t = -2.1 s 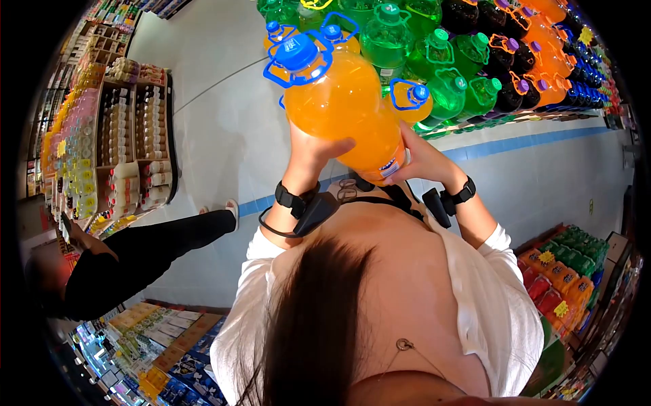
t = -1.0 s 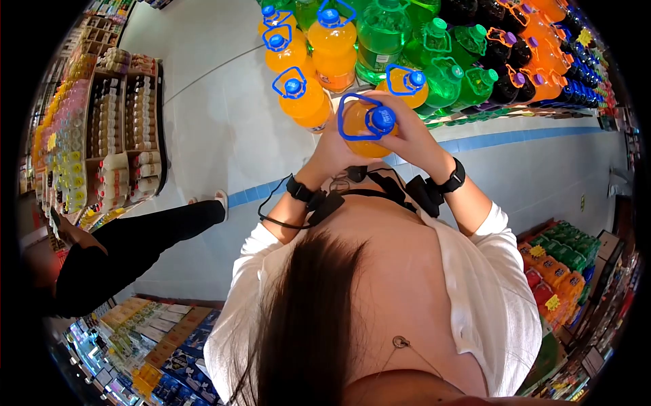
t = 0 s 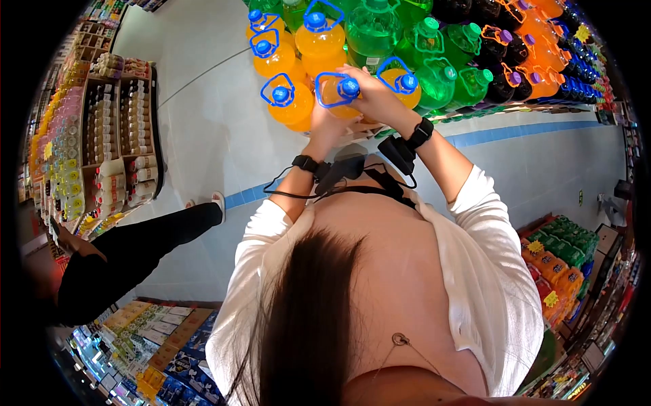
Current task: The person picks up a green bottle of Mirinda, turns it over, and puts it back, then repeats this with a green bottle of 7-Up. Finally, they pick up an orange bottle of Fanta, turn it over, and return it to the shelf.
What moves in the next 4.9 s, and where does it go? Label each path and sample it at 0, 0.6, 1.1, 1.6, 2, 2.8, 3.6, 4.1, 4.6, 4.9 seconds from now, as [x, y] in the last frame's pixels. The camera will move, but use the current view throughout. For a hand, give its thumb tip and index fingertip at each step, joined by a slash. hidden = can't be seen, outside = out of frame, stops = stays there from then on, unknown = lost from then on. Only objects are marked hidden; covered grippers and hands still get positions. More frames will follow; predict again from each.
orange Fanta bottle with blue cap: [291, 106] [291, 106] [291, 106] [291, 106] [291, 106] [291, 106] [290, 109] [290, 106] [284, 105] [267, 111]
left hand: [363, 116]/[342, 83] [360, 114]/[339, 84] [361, 107]/[333, 79] [359, 108]/[322, 77] [356, 109]/[320, 80] [353, 109]/[327, 90] [297, 130]/[278, 98] [302, 124]/[291, 93] [296, 122]/[283, 92] [280, 131]/[269, 102]
right hand: [346, 99]/[337, 74] [345, 99]/[333, 72] [334, 95]/[334, 59] [331, 93]/[329, 63] [332, 94]/[333, 78] [327, 93]/[330, 72] [264, 104]/[268, 75] [263, 98]/[271, 83] [257, 99]/[264, 89] [235, 112]/[241, 94]

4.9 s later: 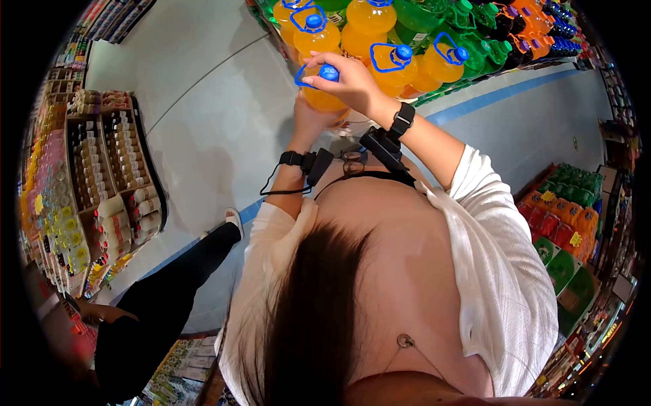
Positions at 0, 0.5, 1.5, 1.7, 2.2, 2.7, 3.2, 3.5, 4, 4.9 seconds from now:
orange Fanta bottle with blue cap: [324, 89] [289, 80] [320, 71] [304, 69] [283, 81] [281, 92] [294, 96] [288, 96] [304, 104] [306, 120]
left hand: [349, 107]/[328, 79] [301, 95]/[283, 61] [347, 82]/[291, 44] [336, 72]/[305, 42] [252, 79]/[252, 47] [221, 131]/[279, 31] [245, 93]/[251, 42] [254, 63]/[247, 38] [305, 119]/[283, 65] [294, 165]/[284, 89]
right hand: [309, 84]/[310, 65] [337, 113]/[318, 55] [346, 123]/[340, 75] [327, 132]/[342, 65] [364, 113]/[362, 55] [402, 136]/[333, 108] [375, 167]/[328, 116] [350, 161]/[324, 108] [357, 179]/[330, 119] [345, 189]/[317, 117]

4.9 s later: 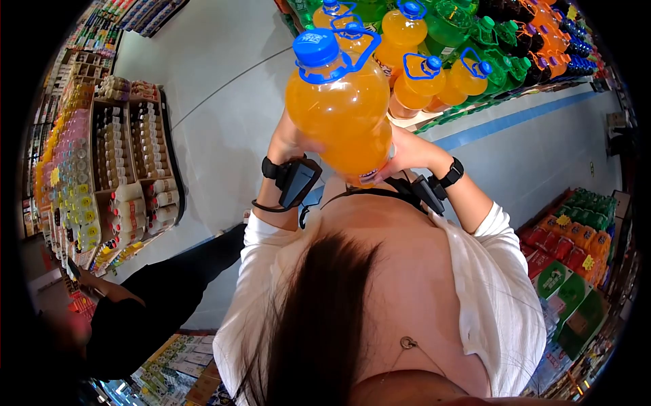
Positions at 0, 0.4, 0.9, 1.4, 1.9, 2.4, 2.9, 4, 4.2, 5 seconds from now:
orange Fanta bottle with blue cap: [344, 114] [357, 118] [375, 112] [376, 96] [376, 91] [378, 84] stops
left hand: [334, 148]/[328, 81] [357, 151]/[355, 81] [386, 145]/[361, 82] [384, 123]/[370, 75] [383, 114]/[371, 74] [386, 107]/[371, 68] [388, 108]/[376, 77] [393, 105]/[370, 79] [383, 102]/[365, 84] [378, 106]/[361, 74]
right hand: [375, 182]/[354, 113] [379, 176]/[361, 113] [373, 140]/[375, 96] [373, 115]/[382, 82] [380, 112]/[387, 98] [380, 103]/[387, 88] [390, 108]/[395, 94] [411, 120]/[416, 115] [392, 118]/[396, 116] [350, 57]/[344, 43]

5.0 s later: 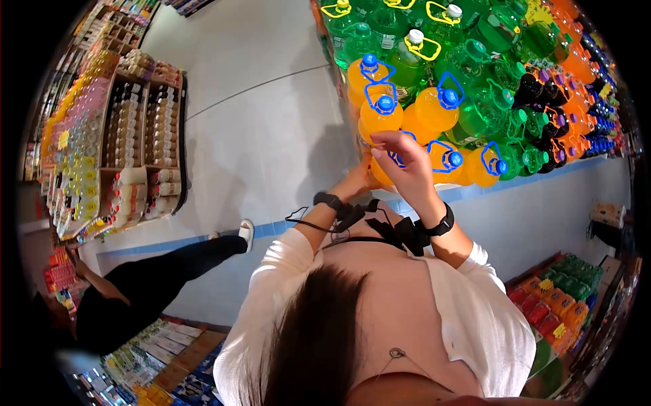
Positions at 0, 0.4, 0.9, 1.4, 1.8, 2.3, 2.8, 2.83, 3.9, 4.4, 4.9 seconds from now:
orange Fanta bottle with blue cap: [381, 118] [381, 118] [374, 116] [376, 113] [368, 116] [348, 120] [321, 116] [320, 114] [358, 79] [349, 82] [351, 86]
left hand: [391, 184]/[383, 145] [340, 171]/[349, 152] [342, 102]/[350, 84] [374, 81]/[397, 72] [377, 79]/[393, 73] [368, 83]/[389, 60] [283, 113]/[343, 101] [283, 112]/[340, 102] [346, 11]/[390, 30] [350, 31]/[389, 54] [306, 49]/[369, 56]
right hand: [377, 154]/[375, 138] [350, 105]/[374, 90] [369, 101]/[397, 101] [377, 93]/[399, 102] [373, 97]/[389, 105] [345, 107]/[359, 108] [315, 89]/[336, 90] [313, 86]/[334, 86] [321, 139]/[343, 115] [288, 121]/[323, 100] [270, 125]/[329, 107]

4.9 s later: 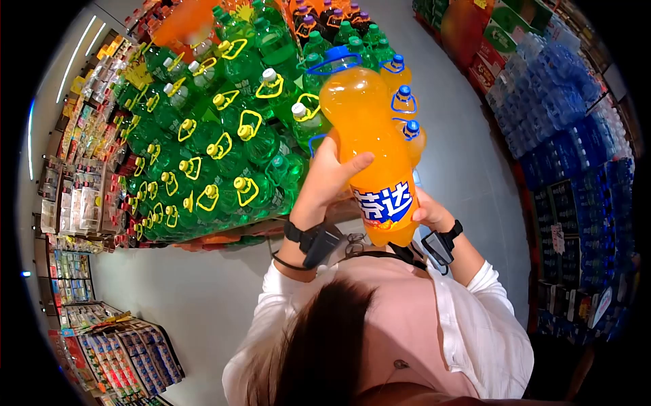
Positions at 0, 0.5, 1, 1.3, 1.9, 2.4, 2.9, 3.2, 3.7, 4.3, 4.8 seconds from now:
orange Fanta bottle with blue cap: [370, 152] [387, 155] [402, 151] [401, 151] [383, 151] [381, 155] [391, 149] [398, 152] [385, 155] [390, 168] [397, 170]
left hand: [373, 153]/[361, 120] [398, 144]/[385, 119] [410, 137]/[403, 116] [403, 142]/[399, 110] [370, 120]/[373, 98] [381, 122]/[375, 109] [371, 123]/[376, 105] [378, 126]/[385, 108] [375, 146]/[387, 118] [404, 196]/[389, 154] [411, 193]/[386, 149]
right hand: [415, 217]/[381, 180] [416, 224]/[411, 170] [432, 219]/[427, 169] [455, 191]/[409, 174] [428, 203]/[389, 168] [407, 206]/[400, 164] [438, 200]/[424, 154] [442, 197]/[416, 161] [424, 213]/[408, 165] [415, 218]/[397, 168] [396, 175]/[395, 136]

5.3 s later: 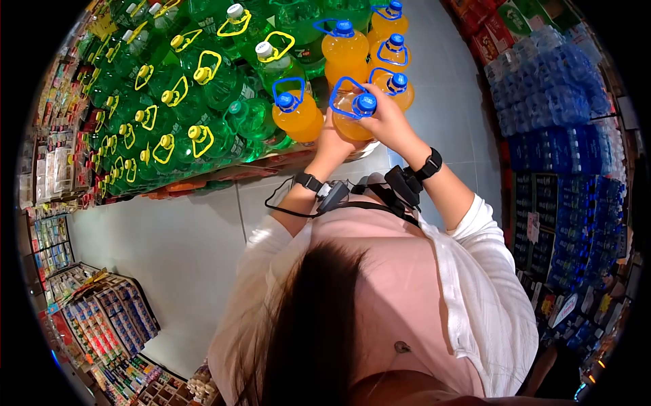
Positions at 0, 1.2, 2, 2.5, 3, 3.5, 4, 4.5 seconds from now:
orange Fanta bottle with blue cap: [355, 116] [338, 102] [339, 104] [341, 106] [346, 110] stops
orange Fanta bottle with blue cap: [346, 54] [346, 54] [346, 54] [346, 54] [346, 50] [345, 48] [351, 36] outside
left hand: [374, 136]/[350, 100] [363, 119]/[340, 90] [356, 123]/[341, 102] [351, 127]/[339, 118] [354, 65]/[325, 41] [358, 68]/[329, 41] [364, 47]/[329, 18] outside
right hand: [352, 117]/[358, 89] [337, 103]/[338, 77] [331, 108]/[336, 74] [332, 106]/[334, 74] [334, 41]/[356, 17] [329, 42]/[350, 27] [338, 18]/[354, 3] outside

